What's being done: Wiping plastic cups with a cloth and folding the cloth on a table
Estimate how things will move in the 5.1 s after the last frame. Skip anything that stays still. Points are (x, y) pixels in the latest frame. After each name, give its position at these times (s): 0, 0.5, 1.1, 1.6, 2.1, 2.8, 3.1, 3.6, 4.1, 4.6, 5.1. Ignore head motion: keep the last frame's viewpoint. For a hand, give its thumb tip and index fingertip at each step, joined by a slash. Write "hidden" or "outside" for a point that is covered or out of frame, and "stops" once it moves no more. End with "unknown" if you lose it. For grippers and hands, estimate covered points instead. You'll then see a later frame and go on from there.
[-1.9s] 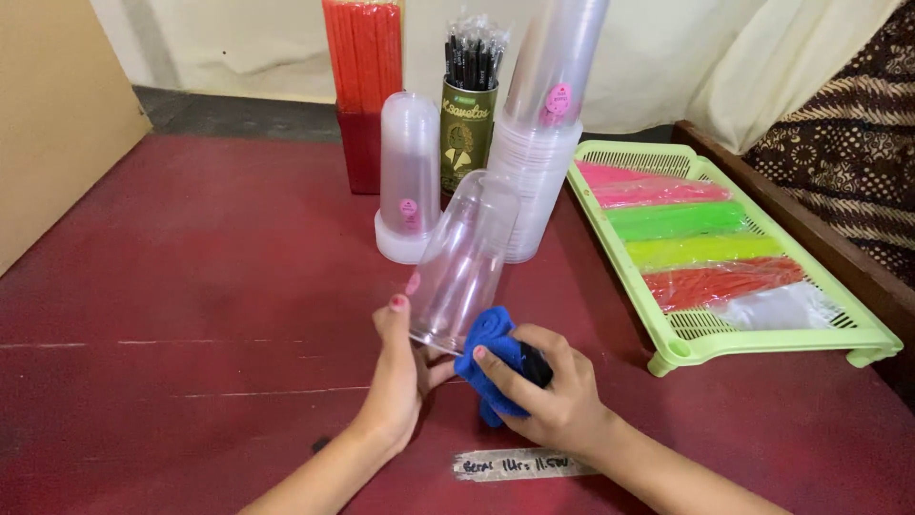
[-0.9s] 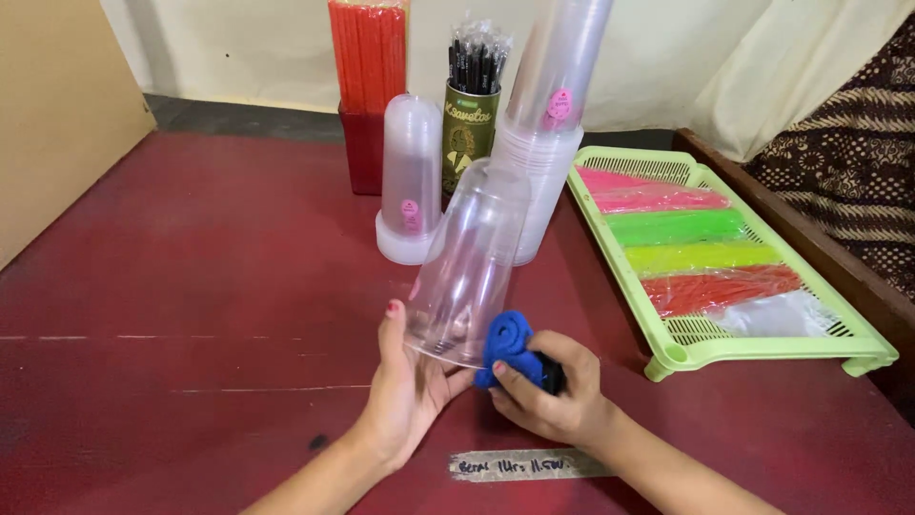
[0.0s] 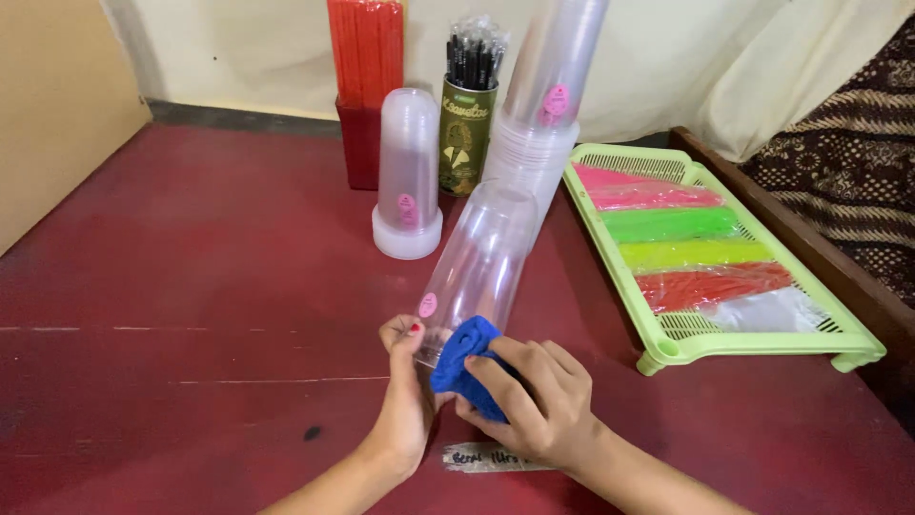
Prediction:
clear plastic cup with pink sticker: (476, 279) (462, 277) (467, 263) (507, 255) (496, 272) (507, 292) (505, 289) (506, 297) (498, 280) (507, 298) (511, 287)
blue cloth with black trim: (472, 366) (474, 375) (486, 360) (526, 365) (489, 358) (519, 332) (501, 328) (566, 294) (481, 355) (603, 272) (461, 365)
left hand: (413, 330)/(420, 335) (393, 309)/(453, 327) (441, 334)/(421, 303) (414, 304)/(454, 282) (449, 322)/(444, 287) (449, 323)/(447, 292) (448, 320)/(429, 278) (476, 350)/(432, 274) (436, 307)/(427, 275) (474, 351)/(458, 304) (432, 306)/(441, 291)
right hand: (455, 393)/(473, 359) (458, 410)/(481, 373) (474, 383)/(481, 362) (503, 388)/(534, 366) (481, 380)/(485, 349) (512, 339)/(519, 310) (501, 344)/(504, 317) (559, 287)/(575, 259) (478, 376)/(473, 354) (598, 261)/(614, 235) (463, 391)/(458, 364)

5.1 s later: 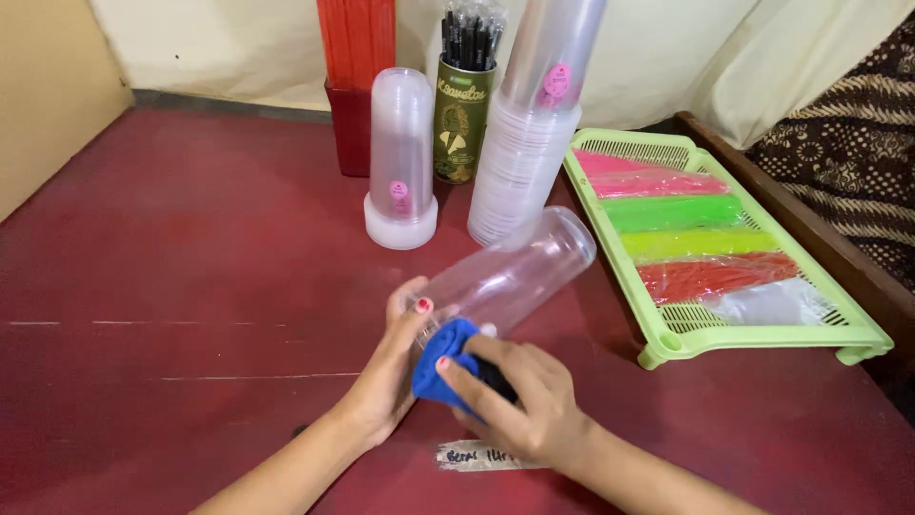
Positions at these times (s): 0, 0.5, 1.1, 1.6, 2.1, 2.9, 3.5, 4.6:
clear plastic cup with pink sticker: (506, 282) (499, 293) (496, 287) (493, 300) (499, 279) (502, 288) (502, 291) (532, 320)
blue cloth with black trim: (452, 365) (580, 271) (472, 351) (572, 270) (489, 339) (565, 276) (494, 340) (508, 331)
left hand: (423, 302)/(433, 285) (459, 342)/(452, 294) (432, 310)/(428, 282) (443, 327)/(454, 304) (422, 305)/(429, 276) (459, 335)/(452, 284) (438, 312)/(437, 304) (496, 395)/(463, 276)
right hand: (454, 392)/(449, 364) (572, 269)/(588, 240) (465, 368)/(467, 336) (560, 275)/(572, 246) (483, 360)/(482, 329) (551, 291)/(562, 264) (487, 349)/(491, 316) (509, 324)/(501, 300)

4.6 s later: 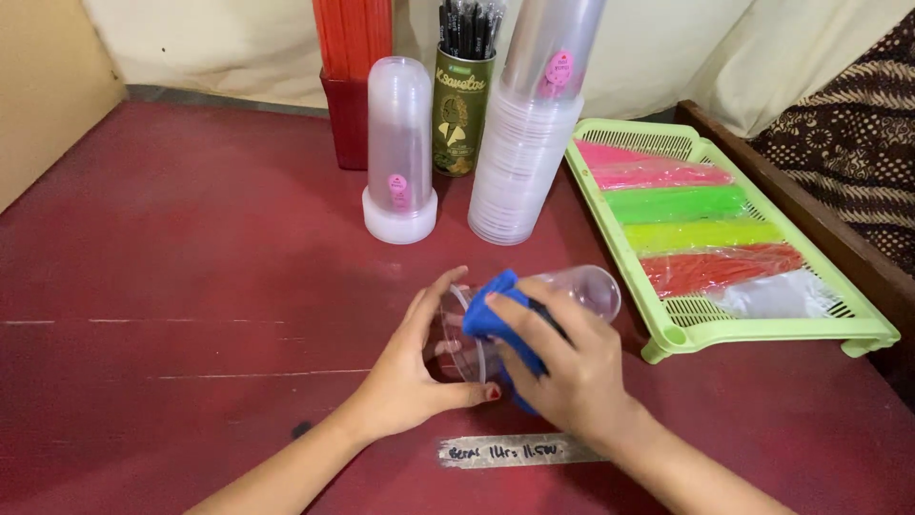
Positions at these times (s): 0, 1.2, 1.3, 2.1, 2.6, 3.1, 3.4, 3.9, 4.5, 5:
clear plastic cup with pink sticker: (532, 315) (487, 275) (494, 278) (481, 255) (494, 250) (525, 304) (516, 294) (501, 274) (488, 281) (470, 298)
blue cloth with black trim: (508, 326) (479, 345) (482, 340) (514, 360) (531, 362) (599, 295) (618, 277) (618, 289) (607, 313) (606, 329)
left hand: (496, 390)/(461, 270) (397, 270)/(432, 281) (409, 278)/(432, 274) (461, 335)/(411, 265) (499, 358)/(448, 286) (512, 387)/(505, 332) (501, 377)/(487, 314) (450, 316)/(407, 219) (405, 308)/(380, 207) (376, 274)/(404, 230)
right hand: (508, 319)/(500, 295) (465, 365)/(447, 356) (472, 353)/(457, 344) (496, 353)/(508, 335) (515, 338)/(526, 324) (584, 268)/(611, 252) (646, 220)/(655, 214) (628, 217)/(590, 212) (592, 266)/(557, 259) (588, 317)/(547, 220)

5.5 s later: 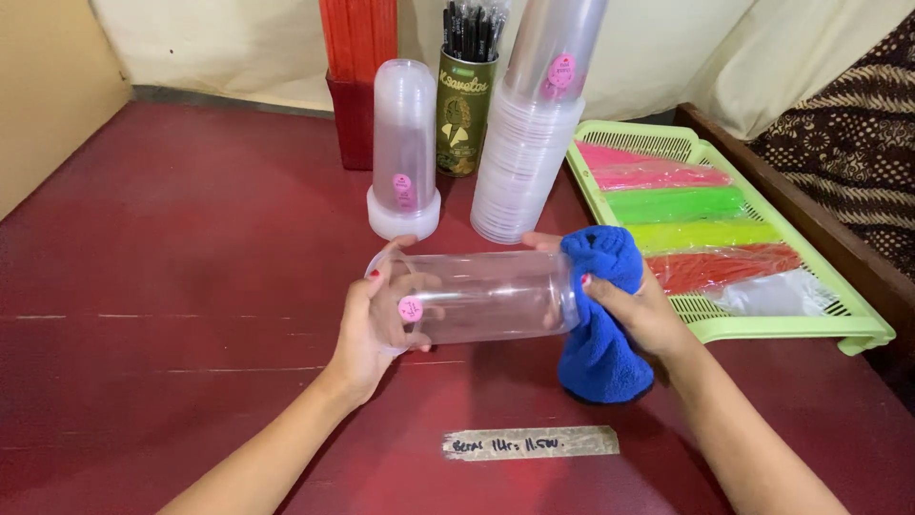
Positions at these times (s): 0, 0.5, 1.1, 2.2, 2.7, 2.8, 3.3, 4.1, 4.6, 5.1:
clear plastic cup with pink sticker: (475, 298) (473, 306) (495, 267) (458, 310) (448, 299) (430, 269) (426, 433) (427, 412) (435, 397) (430, 413)
blue cloth with black trim: (602, 315) (596, 315) (614, 271) (537, 319) (563, 326) (577, 306) (564, 365) (521, 336) (519, 356) (535, 377)
left hand: (379, 271)/(412, 242) (380, 271)/(415, 260) (412, 267)/(424, 249) (499, 367)/(438, 239) (397, 257)/(394, 269) (391, 253)/(382, 268) (436, 351)/(405, 367) (461, 310)/(460, 316) (503, 303)/(497, 304) (453, 297)/(462, 307)
right hand: (559, 276)/(551, 227) (538, 298)/(547, 231) (591, 232)/(602, 206) (524, 317)/(529, 270) (600, 271)/(603, 222) (616, 252)/(620, 198) (572, 278)/(561, 247) (512, 298)/(490, 255) (499, 324)/(488, 308) (510, 338)/(499, 340)

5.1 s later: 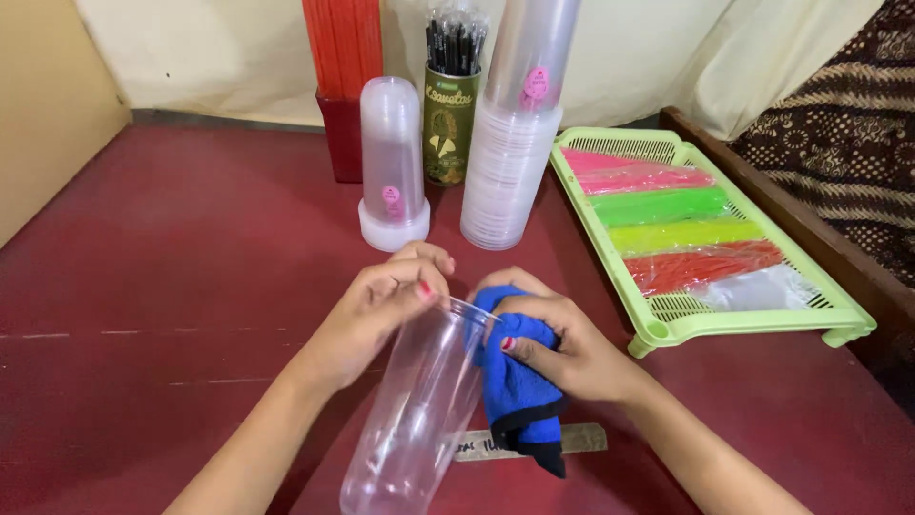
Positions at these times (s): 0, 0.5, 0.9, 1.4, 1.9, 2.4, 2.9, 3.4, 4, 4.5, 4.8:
clear plastic cup with pink sticker: (419, 412) (433, 405) (426, 416) (407, 412) (424, 429) (441, 398) (480, 401) (446, 427) (405, 407) (389, 396) (444, 290)
blue cloth with black trim: (519, 375) (533, 373) (523, 389) (529, 391) (524, 402) (563, 381) (578, 371) (545, 394) (514, 395) (531, 355) (650, 243)
left hand: (438, 300)/(448, 310) (443, 291)/(442, 308) (462, 311)/(465, 326) (435, 289)/(446, 303) (476, 330)/(475, 346) (438, 278)/(472, 301) (433, 282)/(457, 309) (483, 314)/(473, 331) (468, 327)/(469, 304) (397, 270)/(476, 295) (470, 355)/(441, 223)
right hand: (494, 338)/(484, 340) (508, 339)/(496, 337) (491, 346)/(497, 355) (503, 355)/(492, 352) (487, 358)/(474, 357) (528, 328)/(508, 338) (565, 334)/(538, 348) (508, 344)/(516, 359) (486, 355)/(481, 350) (516, 355)/(509, 314) (667, 228)/(714, 220)

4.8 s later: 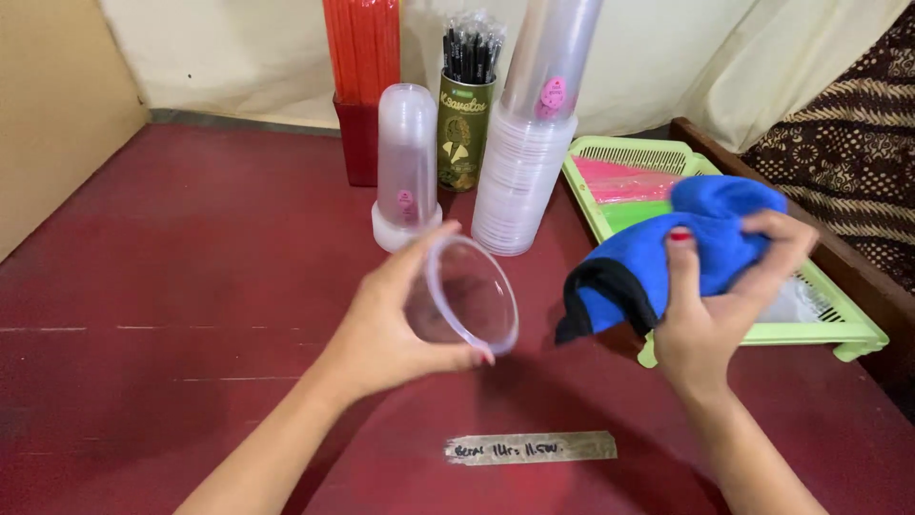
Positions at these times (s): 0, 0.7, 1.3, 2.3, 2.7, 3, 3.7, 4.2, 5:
clear plastic cup with pink sticker: (460, 296) (416, 363) (448, 432) (431, 358) (444, 330) (459, 295) (463, 370) (488, 402) (501, 404)
blue cloth with black trim: (666, 255) (427, 353) (473, 421) (398, 362) (419, 335) (424, 289) (420, 341) (436, 360) (433, 357)
left hand: (485, 361)/(458, 230) (474, 375)/(476, 300) (509, 487)/(542, 358) (384, 259)/(419, 251) (415, 364)/(420, 310) (378, 239)/(386, 240) (410, 285)/(436, 305) (439, 308)/(459, 330) (378, 259)/(475, 318)
right hand: (684, 239)/(731, 233) (540, 380)/(486, 373) (578, 479)/(485, 448) (517, 401)/(486, 301) (511, 338)/(538, 288) (538, 325)/(496, 275) (474, 422)/(455, 373) (458, 400)/(458, 376) (492, 431)/(473, 374)

